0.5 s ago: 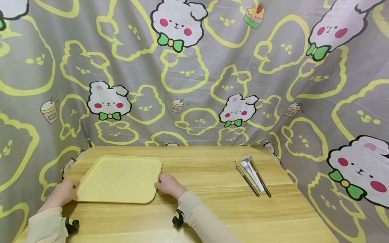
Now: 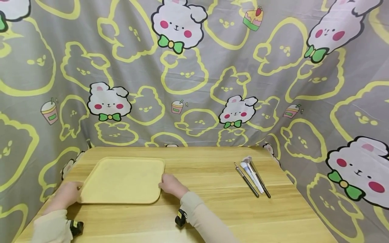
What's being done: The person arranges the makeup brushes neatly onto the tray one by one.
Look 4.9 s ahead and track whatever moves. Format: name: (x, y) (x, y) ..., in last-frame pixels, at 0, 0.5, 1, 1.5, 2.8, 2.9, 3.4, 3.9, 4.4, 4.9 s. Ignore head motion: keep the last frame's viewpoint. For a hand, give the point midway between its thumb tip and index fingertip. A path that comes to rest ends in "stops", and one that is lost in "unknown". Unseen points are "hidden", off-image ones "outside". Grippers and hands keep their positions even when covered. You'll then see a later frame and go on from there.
yellow tray: (124, 180) (132, 180) (146, 179) (159, 177) (190, 177) (191, 177) (197, 177) stops
right hand: (160, 186) (169, 186) (182, 185) (196, 183) (225, 183) (226, 183) (232, 183) (233, 183) (245, 176) (249, 182)

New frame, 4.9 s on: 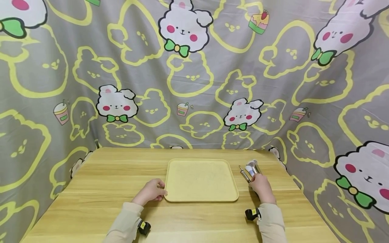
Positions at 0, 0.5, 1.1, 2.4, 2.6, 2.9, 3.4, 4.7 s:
small black makeup brush: (246, 177) (246, 178) (245, 177) (231, 174) (230, 176) (229, 177) (229, 179) (227, 181)
right hand: (254, 186) (253, 188) (253, 187) (232, 177) (231, 179) (231, 180) stops

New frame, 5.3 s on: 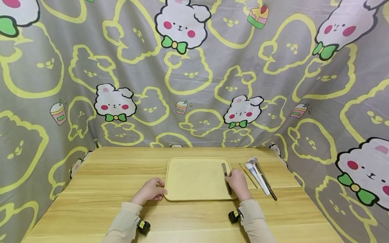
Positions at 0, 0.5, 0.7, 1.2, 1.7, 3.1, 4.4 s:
right hand: (229, 181) (229, 180) (229, 180) (228, 179) (238, 174) (251, 181) (248, 183)

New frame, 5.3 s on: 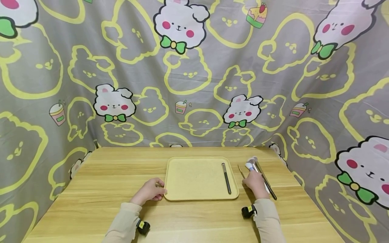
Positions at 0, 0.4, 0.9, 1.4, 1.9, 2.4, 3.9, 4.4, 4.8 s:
thin gold makeup brush: (243, 175) (241, 172) (239, 168) (229, 167) (220, 170) (218, 173) stops
right hand: (248, 183) (247, 180) (243, 175) (233, 174) (224, 176) (221, 180) (220, 183) stops

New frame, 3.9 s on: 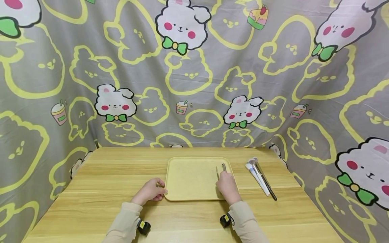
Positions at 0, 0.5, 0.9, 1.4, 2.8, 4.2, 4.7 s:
right hand: (220, 184) (221, 184) (221, 184) (221, 183) (225, 182) (256, 177) (260, 181)

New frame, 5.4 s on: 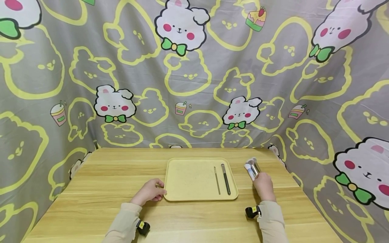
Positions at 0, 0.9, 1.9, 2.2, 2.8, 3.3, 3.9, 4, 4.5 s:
light blue makeup brush: (252, 174) (249, 175) (246, 169) (241, 165) (224, 162) (213, 166) (209, 171) stops
right hand: (258, 184) (255, 187) (251, 178) (244, 173) (226, 170) (214, 173) (211, 178) stops

